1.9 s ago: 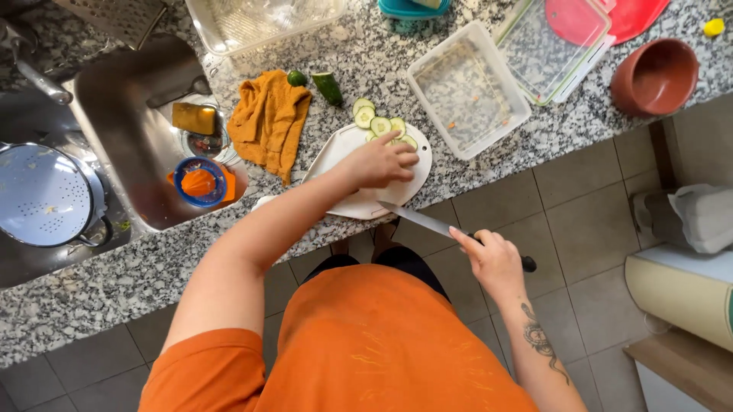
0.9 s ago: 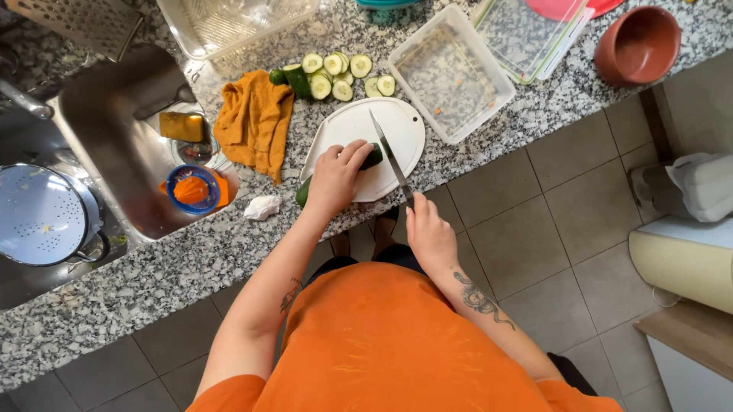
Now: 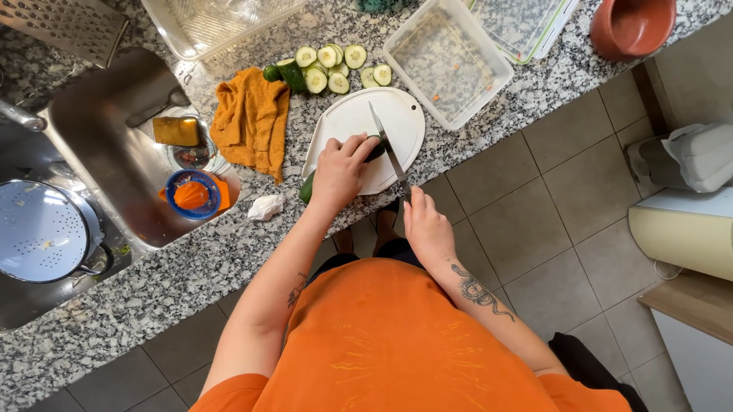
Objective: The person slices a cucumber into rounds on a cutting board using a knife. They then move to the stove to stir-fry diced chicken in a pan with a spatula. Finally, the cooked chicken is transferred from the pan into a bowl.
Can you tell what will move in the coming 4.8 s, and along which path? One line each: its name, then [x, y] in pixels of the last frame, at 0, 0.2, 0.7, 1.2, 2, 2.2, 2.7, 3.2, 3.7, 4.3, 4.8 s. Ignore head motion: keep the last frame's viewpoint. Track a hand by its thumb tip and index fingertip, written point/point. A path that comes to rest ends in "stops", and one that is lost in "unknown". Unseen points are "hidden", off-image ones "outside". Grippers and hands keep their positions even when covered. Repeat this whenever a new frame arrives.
black-handled kitchen knife: [397, 169] [392, 157] [388, 159] [391, 161] [387, 160] [387, 155] [394, 163] [384, 156] [392, 170] [392, 156] [392, 165]
right hand: [406, 204]/[413, 190] [396, 188]/[403, 176] [395, 185]/[402, 176] [399, 191]/[407, 182] [391, 188]/[397, 183] [396, 175]/[401, 172] [404, 194]/[410, 181] [392, 184]/[398, 180] [399, 192]/[404, 182] [404, 185]/[409, 175] [404, 195]/[410, 184]

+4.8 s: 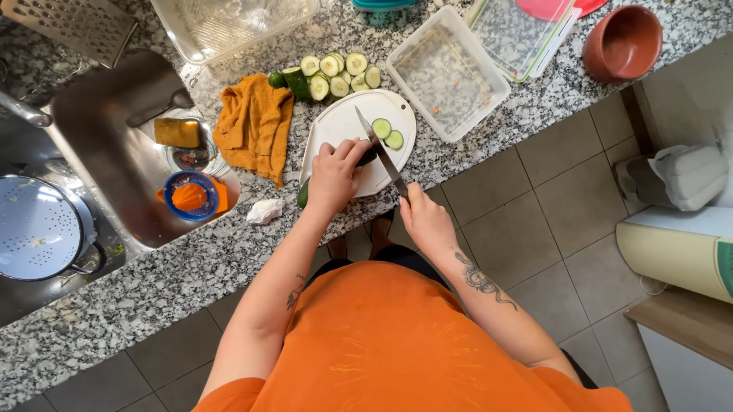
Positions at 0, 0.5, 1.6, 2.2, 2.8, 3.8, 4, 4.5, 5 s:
black-handled kitchen knife: [393, 173] [383, 172] [376, 165] [387, 166] [379, 171] [375, 171] [387, 161] [375, 162] [380, 169]
right hand: [403, 203]/[410, 192] [391, 196]/[397, 192] [385, 190]/[390, 188] [396, 193]/[402, 187] [388, 194]/[395, 190] [381, 188]/[386, 184] [393, 185]/[398, 182] [382, 180]/[387, 178] [388, 190]/[393, 191]

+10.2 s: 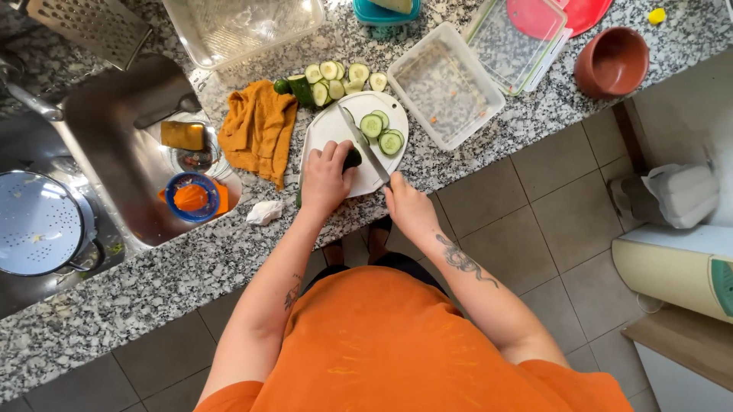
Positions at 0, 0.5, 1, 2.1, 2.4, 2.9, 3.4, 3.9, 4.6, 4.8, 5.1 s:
black-handled kitchen knife: [379, 169] [367, 160] [368, 174] [376, 184] [376, 188] [383, 174] [412, 179] [484, 221] [476, 208] [430, 168] [418, 146]
bunch of thin green cucumber rounds: [381, 133] [381, 133] [381, 133] [381, 133] [381, 133] [381, 133] [381, 133] [383, 128] [381, 130] [338, 113] [342, 106]
left hand: [353, 172]/[350, 147] [352, 171]/[350, 145] [354, 173]/[350, 149] [354, 172]/[348, 147] [354, 175]/[348, 152] [351, 173]/[344, 149] [369, 144]/[365, 141] [380, 136]/[374, 109] [391, 150]/[379, 121] [355, 130]/[321, 105] [357, 123]/[328, 102]
right hand: [387, 192]/[394, 187] [373, 184]/[380, 181] [375, 197]/[381, 196] [381, 203]/[388, 197] [382, 209]/[388, 202] [394, 199]/[400, 191] [425, 201]/[425, 182] [484, 230]/[487, 212] [469, 209]/[472, 192] [442, 193]/[448, 170] [423, 168]/[432, 138]

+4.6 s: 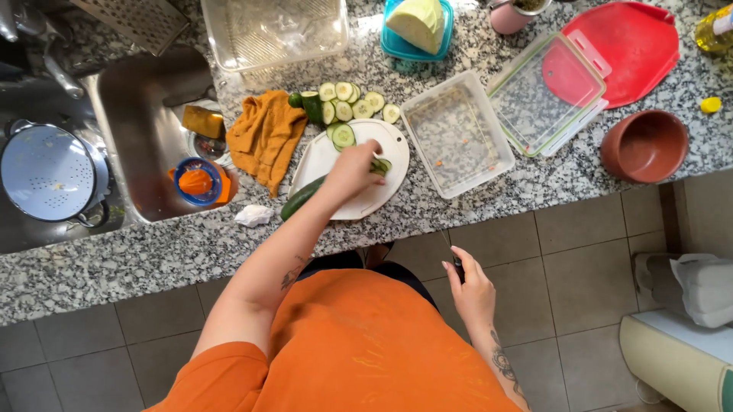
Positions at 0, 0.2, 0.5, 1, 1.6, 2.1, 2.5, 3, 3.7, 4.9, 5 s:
black-handled kitchen knife: [456, 262] [421, 210] [414, 186] [407, 192] [407, 192] [407, 192] hidden hidden hidden hidden hidden
bunch of thin green cucumber rounds: [376, 165] [335, 141] [339, 136] [338, 140] [546, 194] outside outside outside outside outside outside
left hand: [381, 187]/[376, 156] [348, 161]/[321, 129] [350, 155]/[327, 129] [347, 153]/[341, 131] [550, 192]/[548, 180] outside outside outside outside outside outside
right hand: [444, 264]/[451, 248] [421, 241]/[433, 220] [410, 211]/[424, 184] [349, 138]/[349, 124] [607, 194]/[600, 193] outside outside outside outside outside outside

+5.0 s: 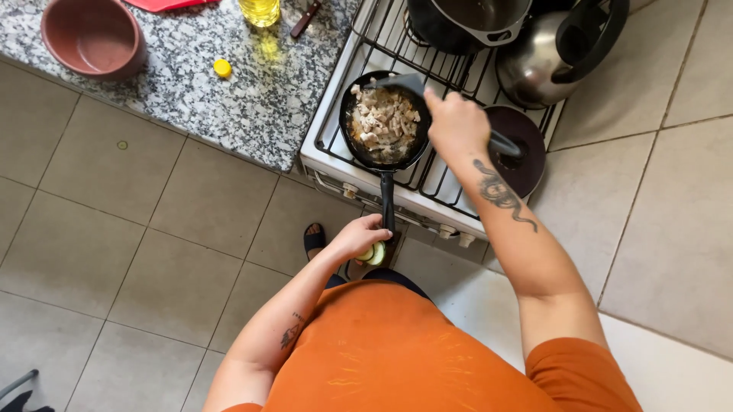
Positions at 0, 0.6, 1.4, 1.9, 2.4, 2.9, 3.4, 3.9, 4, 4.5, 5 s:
bunch of thin green cucumber rounds: [371, 253] [372, 249] [367, 247] [372, 248] [369, 248] [367, 249] [366, 246] [371, 248] [370, 248] [360, 272] [375, 278]
gray slotted spatula: [428, 95] [428, 121] [451, 141] [439, 98] [412, 108] [430, 109] [465, 135] [428, 145] [432, 133] [447, 132] [467, 148]
small black frying pan with diced chicken: [386, 121] [386, 117] [384, 116] [385, 116] [383, 116] [384, 116] [383, 113] [382, 115] [383, 115] [379, 135] [381, 139]
right hand: [445, 115]/[429, 97] [450, 141]/[429, 121] [464, 158]/[454, 144] [445, 113]/[437, 97] [428, 118]/[412, 108] [447, 115]/[428, 111] [479, 157]/[466, 139] [431, 165]/[426, 143] [436, 154]/[429, 134] [455, 154]/[443, 132] [475, 164]/[468, 145]

